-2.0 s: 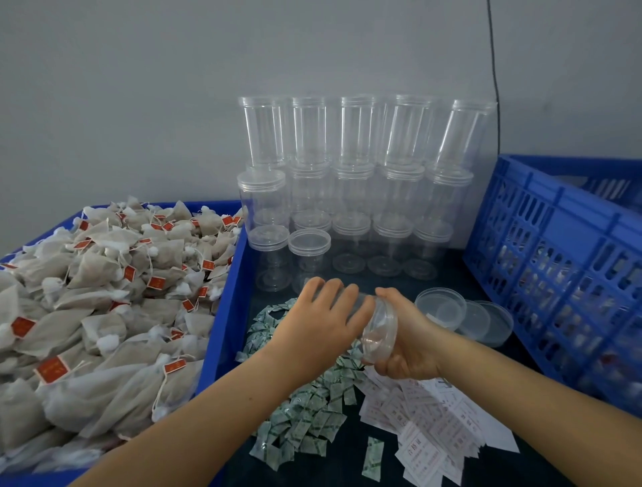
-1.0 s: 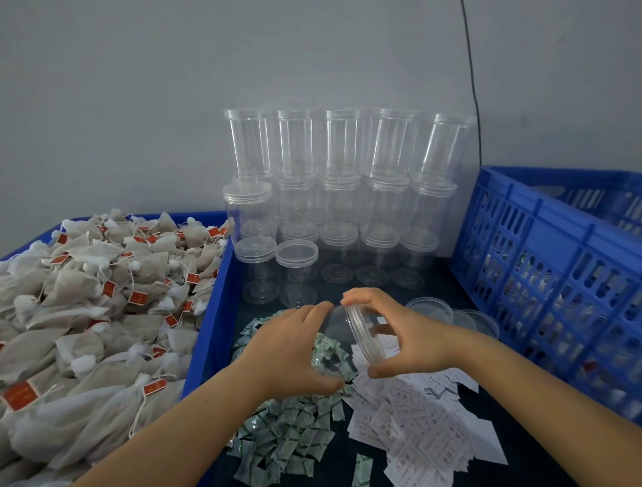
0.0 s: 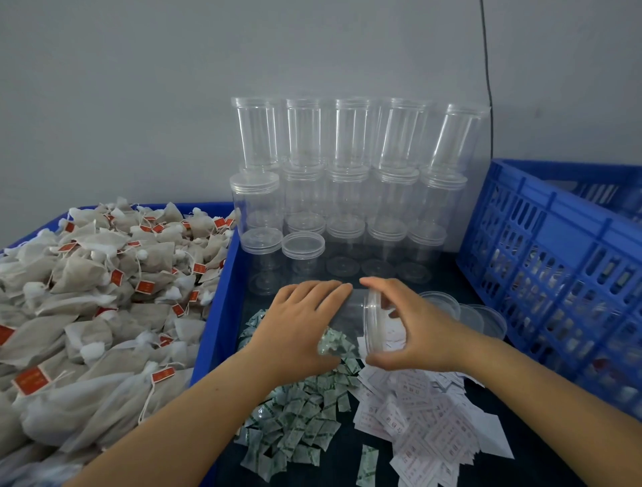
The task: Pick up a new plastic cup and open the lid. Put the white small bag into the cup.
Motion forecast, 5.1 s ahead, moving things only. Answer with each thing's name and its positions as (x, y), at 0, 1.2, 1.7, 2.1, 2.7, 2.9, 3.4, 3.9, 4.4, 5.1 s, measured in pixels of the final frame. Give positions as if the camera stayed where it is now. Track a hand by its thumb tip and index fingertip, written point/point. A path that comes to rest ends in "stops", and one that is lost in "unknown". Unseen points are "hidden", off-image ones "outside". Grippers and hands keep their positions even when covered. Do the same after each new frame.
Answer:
clear plastic cup: (346, 323) (350, 331) (342, 317) (341, 314) (340, 304) (341, 303) (310, 334) (255, 391) (258, 390) (260, 393)
clear round plastic lid: (373, 323) (380, 333) (461, 280) (436, 304) (423, 302) stops
left hand: (345, 362)/(349, 283) (347, 366)/(355, 285) (346, 360)/(338, 276) (346, 360)/(335, 276) (360, 343)/(329, 277) (353, 342)/(328, 278) (252, 318)/(266, 266) (188, 327)/(188, 319) (185, 320)/(192, 312) (191, 291)/(166, 293)
right hand: (363, 363)/(351, 282) (376, 370)/(360, 296) (440, 291)/(474, 267) (420, 318)/(452, 282) (363, 321)/(371, 275) (327, 338)/(343, 282) (288, 369)/(311, 303) (225, 442)/(266, 344) (228, 451)/(268, 344) (232, 449)/(272, 341)

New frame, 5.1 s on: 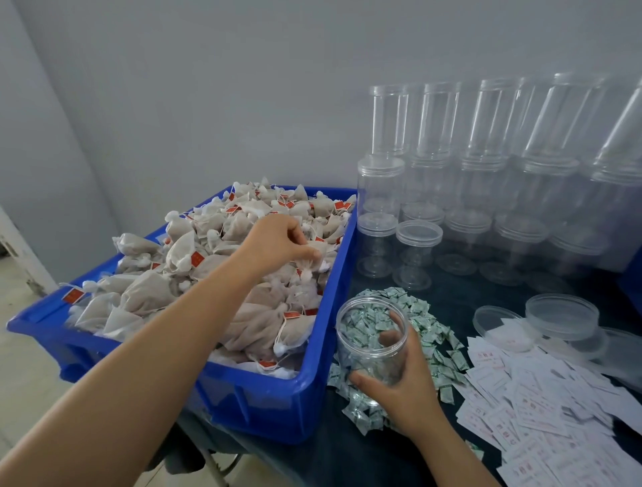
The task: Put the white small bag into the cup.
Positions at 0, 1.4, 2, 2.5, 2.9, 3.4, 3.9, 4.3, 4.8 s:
white tea bag with red tag: (313, 257) (378, 279) (370, 342) (377, 368) stops
white tea bag with red tag: hidden hidden hidden hidden hidden hidden (305, 307) (316, 264) (368, 272)
left hand: (321, 253)/(303, 250) (366, 270)/(363, 266) (374, 324)/(380, 327) (381, 331)/(386, 336) (337, 251)/(341, 261) (320, 307)/(313, 298) (302, 308)/(298, 305) (326, 259)/(316, 259) (376, 263)/(368, 265)
right hand: (343, 390)/(386, 310) (343, 381)/(385, 307) (343, 378)/(379, 307) (344, 374)/(375, 309) (343, 383)/(383, 308) stops

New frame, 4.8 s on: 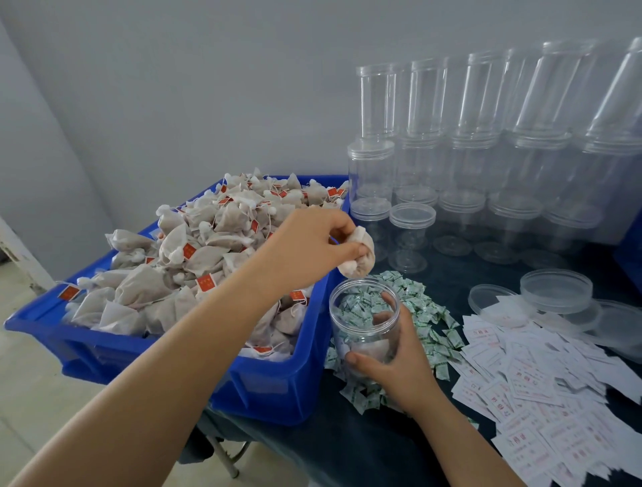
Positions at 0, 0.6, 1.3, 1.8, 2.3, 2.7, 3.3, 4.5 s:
white tea bag with red tag: (357, 254) (375, 313) (368, 348) (368, 348) (368, 348) (368, 349) (369, 348) hidden
white tea bag with red tag: hidden hidden hidden hidden hidden (297, 294) (300, 253) (367, 323)
left hand: (365, 245)/(358, 248) (368, 296)/(376, 301) (357, 271)/(370, 276) (304, 278)/(310, 272) (305, 329)/(313, 301) (291, 297)/(303, 289) (303, 250)/(311, 239) (371, 294)/(378, 294)

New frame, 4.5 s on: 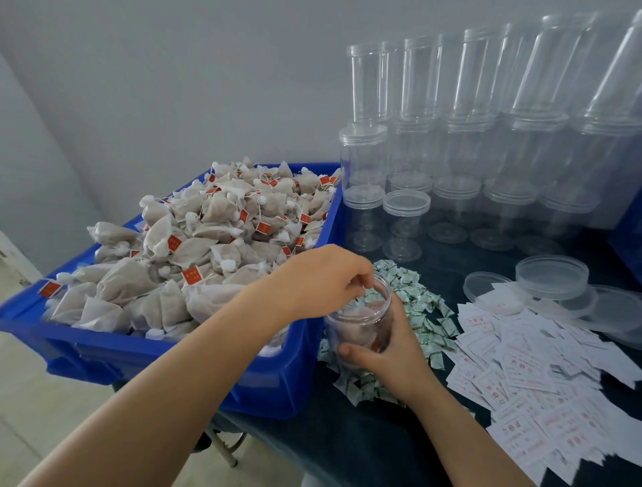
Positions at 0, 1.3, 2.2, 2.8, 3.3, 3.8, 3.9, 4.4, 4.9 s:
white tea bag with red tag: hidden hidden (294, 250) (316, 225) (358, 278) (367, 323) stops
left hand: (363, 284)/(371, 283) (299, 295)/(303, 289) (301, 246)/(295, 241) (309, 229)/(301, 222) (351, 283)/(342, 272) (317, 235)/(320, 231) (308, 230)/(311, 226) (286, 249)/(297, 235) (297, 278)/(303, 271)

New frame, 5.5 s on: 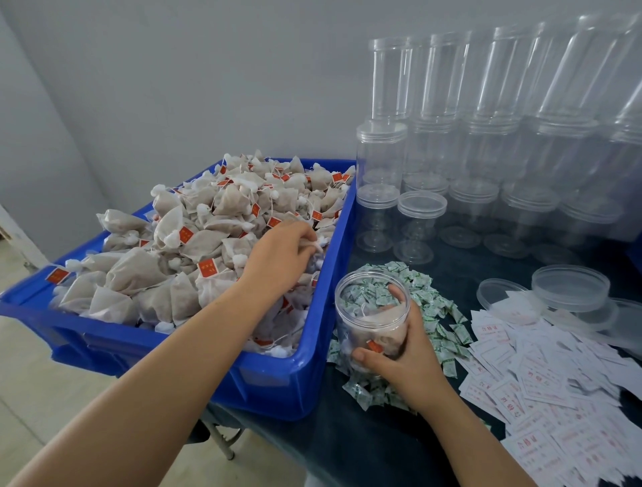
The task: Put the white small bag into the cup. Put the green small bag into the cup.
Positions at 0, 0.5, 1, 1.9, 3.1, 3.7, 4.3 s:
clear plastic cup: (371, 323) (371, 321) (371, 323) (383, 317) (445, 295) (432, 304) (441, 297)
white tea bag with red tag: (312, 253) (330, 236) (365, 278) (383, 298) (449, 278) (432, 296) (446, 293)
small green sachet: hidden hidden hidden hidden (427, 217) (443, 278) (422, 268)
left hand: (309, 241)/(314, 237) (329, 221)/(329, 215) (365, 263)/(364, 257) (368, 242)/(374, 237) (425, 223)/(418, 216) (442, 267)/(440, 266) (469, 278)/(430, 214)
right hand: (347, 364)/(382, 286) (347, 364)/(381, 284) (345, 358)/(381, 281) (352, 353)/(389, 282) (415, 322)/(464, 266) (399, 326)/(443, 270) (409, 319)/(454, 262)

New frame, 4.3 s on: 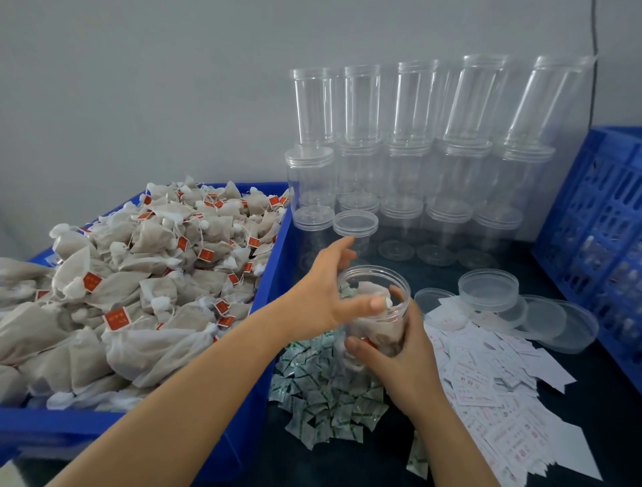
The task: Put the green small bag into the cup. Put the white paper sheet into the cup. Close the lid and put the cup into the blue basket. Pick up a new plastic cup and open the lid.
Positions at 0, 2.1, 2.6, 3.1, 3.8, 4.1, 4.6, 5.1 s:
clear plastic cup: (371, 319) outside hidden hidden hidden hidden hidden hidden
clear plastic cup with lid: (356, 238) (356, 238) (356, 238) (356, 238) (356, 238) (356, 238) (350, 242) (372, 241)
left hand: (392, 300)/(357, 236) (603, 300)/(590, 242) (591, 315)/(585, 262) (537, 308)/(535, 265) (379, 290)/(378, 277) (360, 282)/(358, 279) (367, 281)/(365, 279) (362, 275)/(357, 254)
right hand: (341, 346)/(381, 282) outside unknown

